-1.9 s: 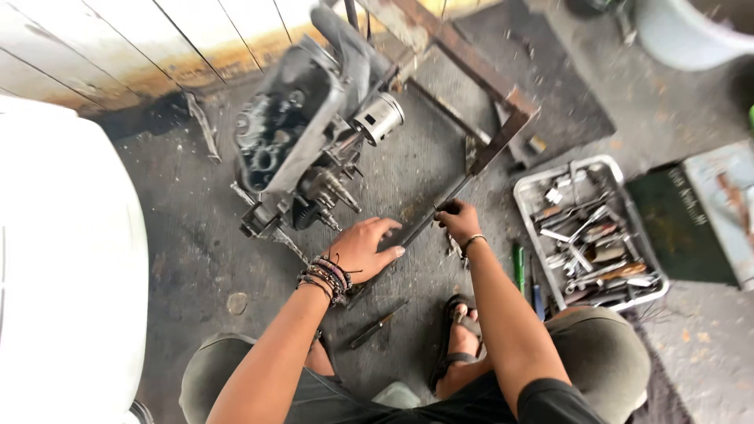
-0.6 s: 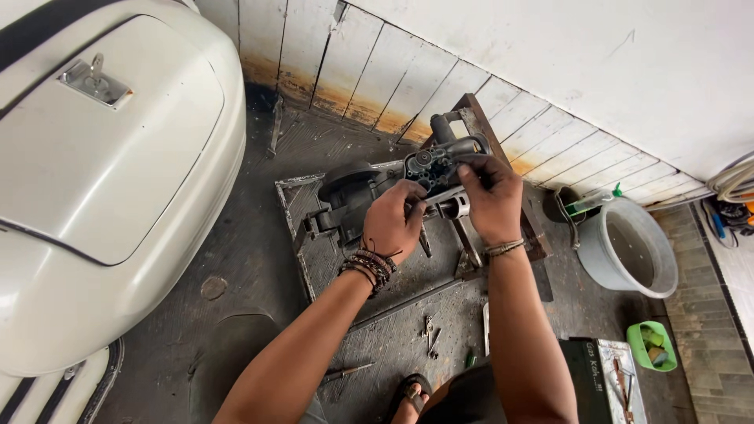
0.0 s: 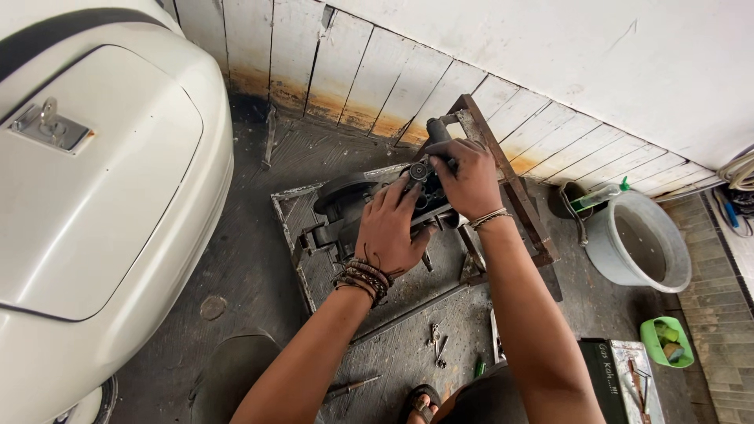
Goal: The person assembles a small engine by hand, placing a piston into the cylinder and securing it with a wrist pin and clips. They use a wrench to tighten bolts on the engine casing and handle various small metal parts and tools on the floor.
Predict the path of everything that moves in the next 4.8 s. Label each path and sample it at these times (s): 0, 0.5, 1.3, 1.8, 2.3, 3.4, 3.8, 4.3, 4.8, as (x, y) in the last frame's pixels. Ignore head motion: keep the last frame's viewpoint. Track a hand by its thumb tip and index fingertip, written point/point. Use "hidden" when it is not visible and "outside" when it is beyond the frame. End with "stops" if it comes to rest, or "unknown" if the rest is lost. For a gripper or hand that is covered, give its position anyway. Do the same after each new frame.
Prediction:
left hand: (432, 231)/(418, 192) (431, 235)/(421, 191) (436, 238)/(425, 192) (436, 240)/(424, 193) (435, 240)/(424, 193) (434, 243)/(424, 192) (435, 241)/(425, 191) (435, 241)/(425, 191) (410, 207)/(410, 174)

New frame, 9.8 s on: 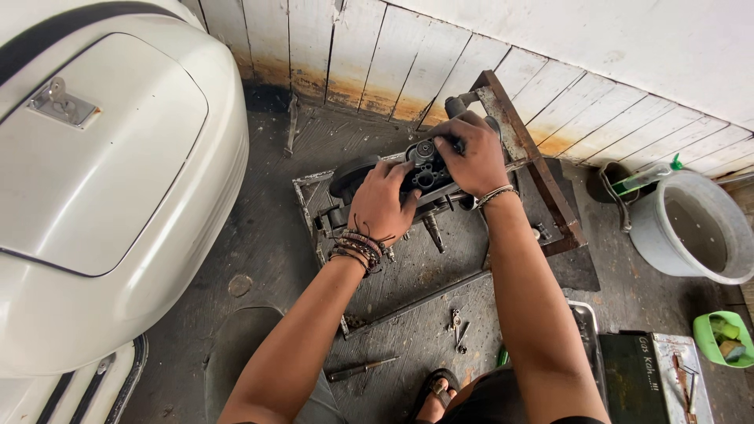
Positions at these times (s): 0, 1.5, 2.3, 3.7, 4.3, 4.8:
left hand: (415, 193)/(412, 168) (417, 194)/(412, 169) (417, 195)/(413, 169) (507, 263)/(507, 257) (440, 328)/(441, 312) (435, 321)/(435, 307)
right hand: (441, 145)/(436, 137) (432, 146)/(433, 140) (435, 146)/(438, 141) (551, 213)/(549, 208) (469, 339)/(470, 339) (459, 333)/(461, 329)

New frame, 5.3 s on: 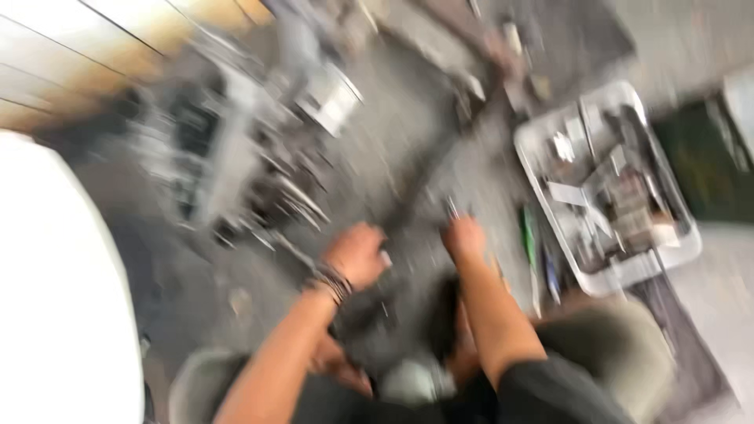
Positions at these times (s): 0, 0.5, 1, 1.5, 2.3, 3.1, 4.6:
small metal adjusting screw: (451, 207) (427, 174) (317, 187) (126, 208) (116, 214) (128, 203) (120, 215)
left hand: (389, 268)/(384, 250) (331, 276)/(338, 259) (111, 229)/(121, 206) (147, 206)/(155, 181) (137, 226)/(123, 197) (144, 215)/(137, 187) (131, 225)/(135, 199)
right hand: (452, 240)/(457, 241) (435, 178)/(443, 174) (160, 163)/(154, 156) (130, 203)/(112, 202) (142, 211)/(127, 209) (156, 212)/(149, 200) (158, 210)/(157, 193)

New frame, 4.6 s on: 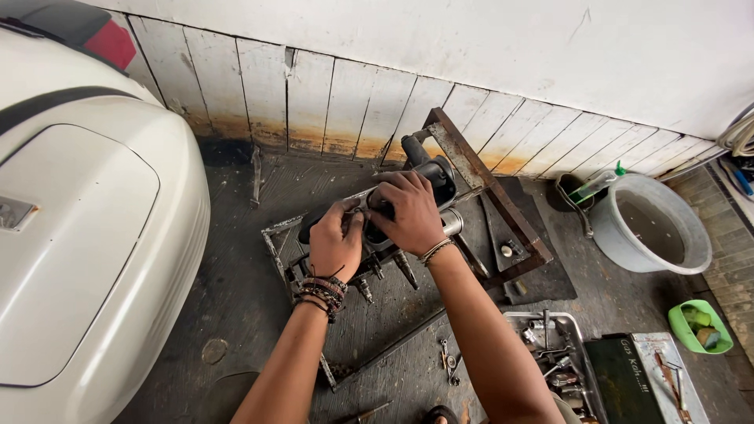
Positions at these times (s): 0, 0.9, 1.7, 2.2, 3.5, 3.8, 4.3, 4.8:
left hand: (355, 219)/(357, 207) (362, 220)/(358, 209) (363, 219)/(358, 208) (362, 218)/(358, 206) (364, 219)/(359, 208) (366, 216)/(357, 204) (463, 261)/(461, 252) (465, 337)/(464, 324)
right hand: (368, 220)/(377, 211) (372, 217)/(379, 210) (373, 220)/(377, 209) (372, 218)/(375, 211) (373, 217)/(376, 210) (377, 209)/(382, 199) (498, 294)/(502, 292) (468, 366)/(466, 364)

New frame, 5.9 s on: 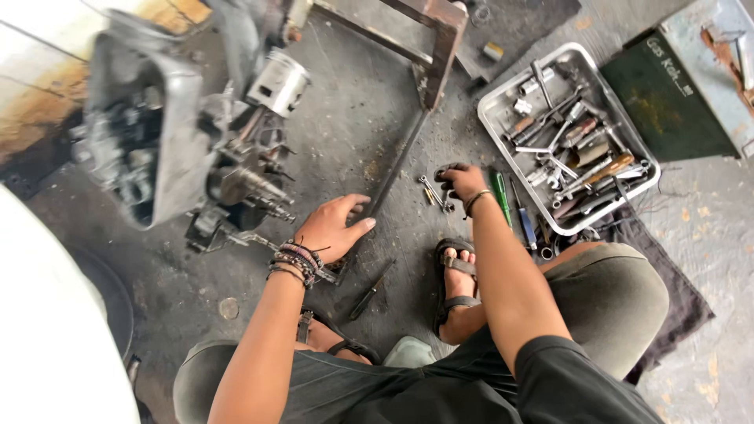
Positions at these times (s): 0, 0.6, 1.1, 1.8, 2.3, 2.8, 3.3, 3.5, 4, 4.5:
thin steel bolt: (445, 184) (229, 174) outside (36, 167) (42, 132) (399, 80) hidden hidden hidden hidden
left hand: (371, 223)/(367, 204) (217, 200)/(225, 172) (21, 180)/(13, 164) (86, 168)/(58, 153) (106, 163)/(84, 150) (215, 189)/(213, 164) (384, 197)/(390, 191) (375, 192)/(381, 187) (367, 198)/(371, 191) (366, 205)/(367, 193)
right hand: (437, 177)/(438, 172) (245, 174)/(245, 162) (37, 178)/(18, 175) (77, 160)/(62, 153) (110, 113)/(88, 111) (407, 93)/(406, 101) (450, 199)/(460, 196) (443, 202)/(446, 195) (423, 188)/(422, 182) (418, 184)/(429, 178)

